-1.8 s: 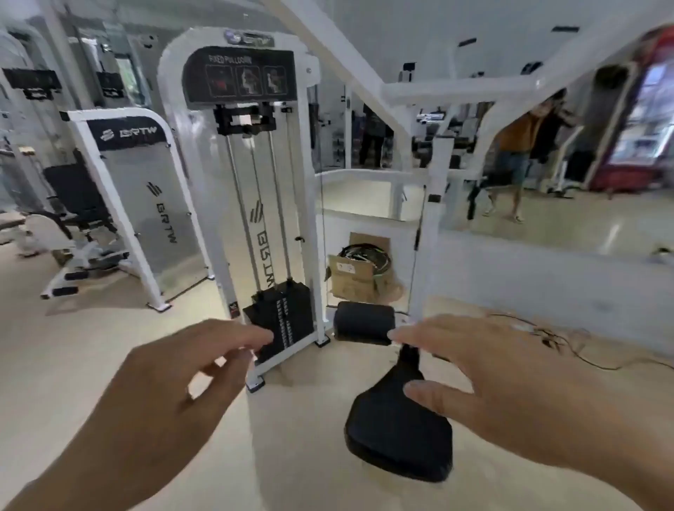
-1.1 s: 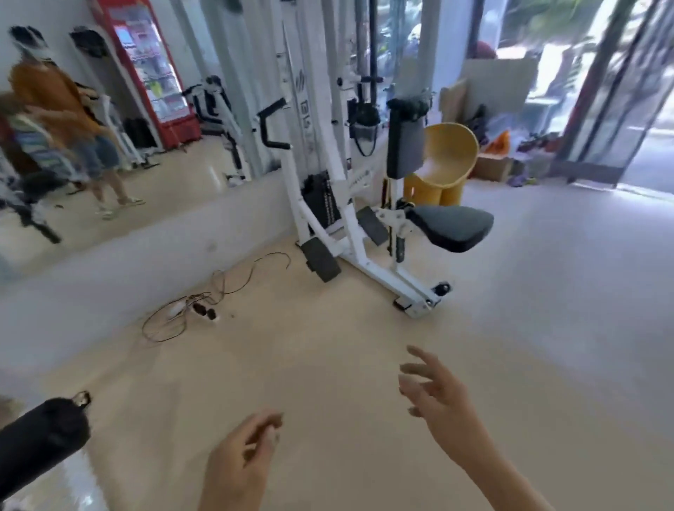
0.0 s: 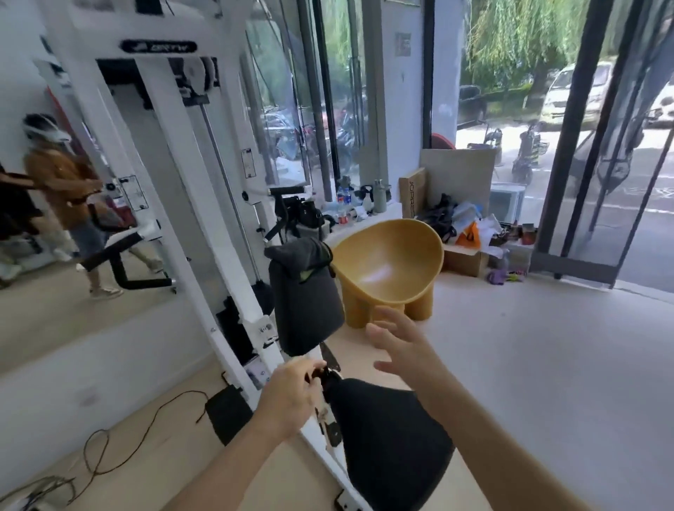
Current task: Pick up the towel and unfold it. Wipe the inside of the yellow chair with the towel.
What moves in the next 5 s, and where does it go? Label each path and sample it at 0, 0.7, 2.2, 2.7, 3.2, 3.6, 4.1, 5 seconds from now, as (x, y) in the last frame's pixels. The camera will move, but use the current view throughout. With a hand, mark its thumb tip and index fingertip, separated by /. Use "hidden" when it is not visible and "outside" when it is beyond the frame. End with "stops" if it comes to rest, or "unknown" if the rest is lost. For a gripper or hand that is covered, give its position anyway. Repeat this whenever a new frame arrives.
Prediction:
green and dark gray towel: (300, 256) (368, 242) (451, 185) (449, 203) (406, 190) (411, 201) (422, 224) (423, 283)
left hand: (316, 374)/(326, 357) (361, 225)/(369, 213) (449, 141)/(455, 145) (434, 196)/(443, 201) (396, 197)/(400, 196) (394, 205)/(402, 199) (400, 224)/(402, 217) (415, 285)/(415, 281)
right hand: (367, 319)/(371, 303) (418, 217)/(410, 203) (465, 199)/(456, 194) (441, 183)/(436, 184) (439, 187)/(435, 180) (424, 191)/(427, 192) (419, 210)/(414, 208) (418, 271)/(418, 270)

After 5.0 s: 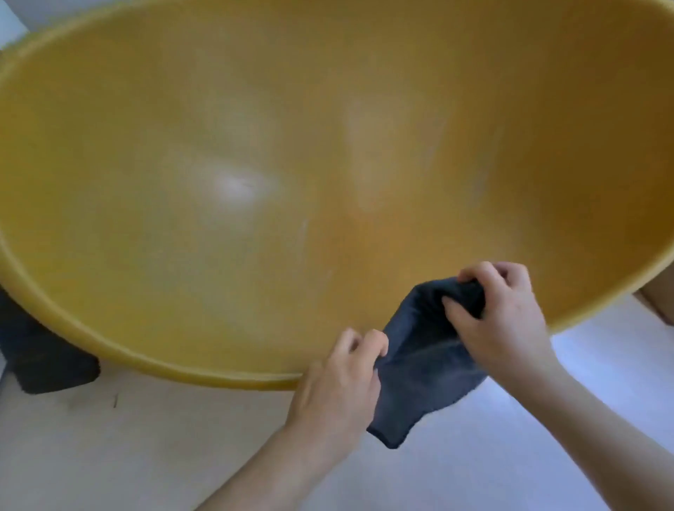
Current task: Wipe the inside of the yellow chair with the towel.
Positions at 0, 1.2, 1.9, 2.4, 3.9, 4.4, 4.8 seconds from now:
green and dark gray towel: (427, 358) (415, 358) (431, 364) (384, 388) (342, 370) (360, 368) (306, 429)
left hand: (371, 361)/(377, 348) (301, 388)/(291, 359) (344, 425)/(325, 412) (311, 427)/(303, 390) (283, 443)/(266, 398) (286, 475)/(271, 435) (228, 457)/(215, 447)
right hand: (446, 299)/(454, 291) (341, 332)/(352, 328) (398, 328)/(380, 312) (345, 359)/(324, 352) (304, 360)/(286, 338) (310, 351)/(298, 325) (249, 435)/(212, 442)

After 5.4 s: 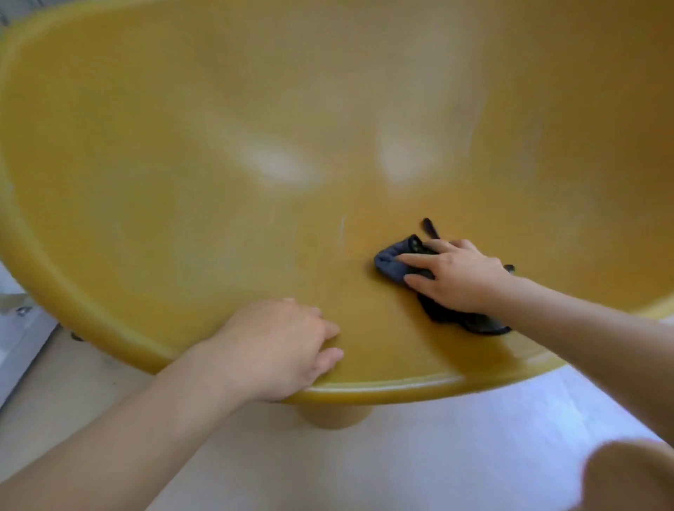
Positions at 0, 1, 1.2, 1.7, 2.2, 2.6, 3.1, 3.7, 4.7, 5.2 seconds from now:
green and dark gray towel: (442, 287) (385, 274) (263, 299) (223, 291) (298, 316) (315, 300) (378, 285) (396, 253) (338, 270) (297, 293)
left hand: (349, 342)/(345, 316) (166, 307)/(129, 321) (133, 308)/(116, 260) (118, 301)/(108, 296) (209, 330)/(196, 350) (254, 329)/(233, 360) (276, 353)/(257, 354) (279, 332)/(261, 327) (223, 324)/(214, 320) (181, 327)/(187, 322)
right hand: (402, 271)/(396, 253) (335, 270)/(321, 255) (210, 316)/(173, 281) (182, 290)/(134, 263) (261, 315)/(225, 294) (253, 321)/(241, 287) (334, 266)/(318, 248) (343, 228)/(340, 216) (282, 238)/(286, 233) (217, 287)/(205, 269)

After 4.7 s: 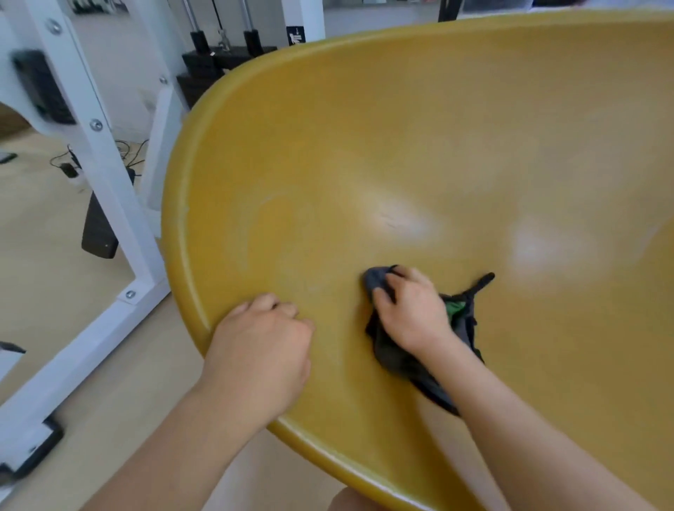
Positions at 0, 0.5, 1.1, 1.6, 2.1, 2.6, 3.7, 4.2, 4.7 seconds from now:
green and dark gray towel: (423, 335) (374, 357) (344, 331) (330, 324) (348, 341) (444, 319) (411, 295) (410, 311) (334, 257)
left hand: (301, 363)/(295, 353) (268, 355)/(274, 351) (244, 305)/(173, 210) (238, 296)/(168, 205) (223, 335)/(178, 267) (304, 336)/(296, 308) (351, 322)/(344, 273) (404, 311)/(406, 260) (344, 269)/(347, 239)
right hand: (378, 286)/(383, 277) (307, 326)/(302, 300) (278, 293)/(268, 253) (286, 258)/(289, 231) (301, 282)/(293, 255) (415, 248)/(419, 226) (374, 261)/(365, 233) (440, 263)/(422, 249) (438, 303)/(437, 274)

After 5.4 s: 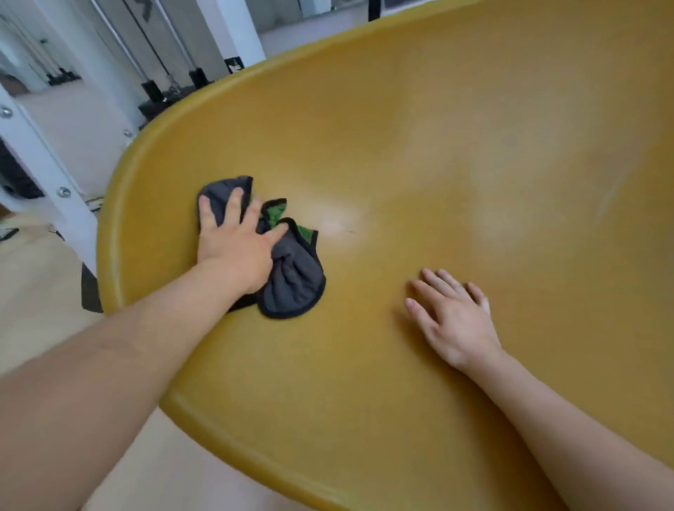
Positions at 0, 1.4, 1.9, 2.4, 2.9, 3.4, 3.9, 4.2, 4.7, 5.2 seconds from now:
green and dark gray towel: (265, 251) (342, 236) (403, 249) (390, 257) (457, 268) (503, 288) (395, 249) (415, 217) (373, 197) (336, 182)
left hand: (270, 252)/(284, 215) (193, 253)/(190, 212) (293, 317)/(283, 265) (310, 300)/(313, 251) (364, 304)/(350, 260) (411, 311)/(407, 277) (276, 205)/(286, 193) (233, 183)/(255, 161) (214, 187)/(225, 144) (207, 142)/(230, 103)
right hand: (409, 299)/(410, 281) (292, 210)/(290, 186) (352, 247)/(338, 220) (341, 256)/(331, 226) (397, 264)/(392, 233) (432, 279)/(428, 249) (352, 211)/(369, 188) (386, 178)/(398, 151) (349, 156)/(366, 124) (308, 137)/(325, 104)

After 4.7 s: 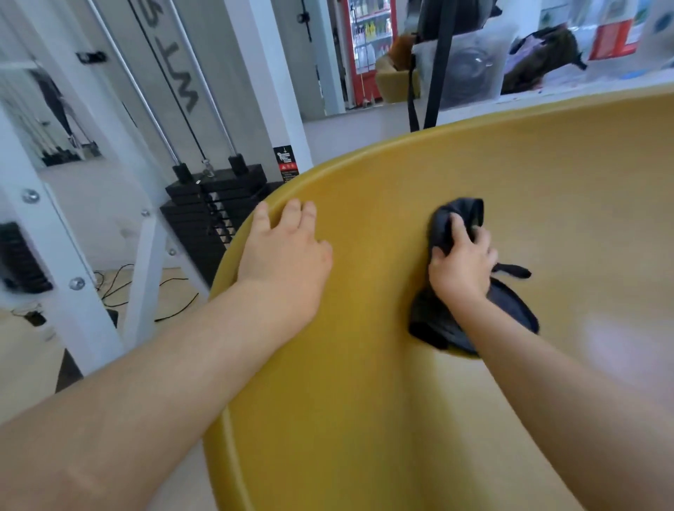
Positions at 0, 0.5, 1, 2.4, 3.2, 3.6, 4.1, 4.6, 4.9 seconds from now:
green and dark gray towel: (469, 290) (429, 274) (381, 272) (518, 296) (461, 247) (501, 266) (517, 365) (591, 367) outside
left hand: (309, 289)/(321, 238) (302, 236)/(326, 194) (296, 269)/(306, 206) (425, 197)/(416, 125) (402, 181)/(412, 124) (397, 191)/(412, 124) (401, 208)/(419, 139) (462, 333)/(462, 276) (535, 339)/(513, 313)
right hand: (438, 245)/(454, 213) (397, 227)/(413, 194) (370, 210)/(385, 172) (508, 230)/(498, 201) (426, 208)/(410, 181) (439, 249)/(422, 224) (437, 361)/(431, 314) (482, 353)/(459, 324) (587, 371)/(594, 330)

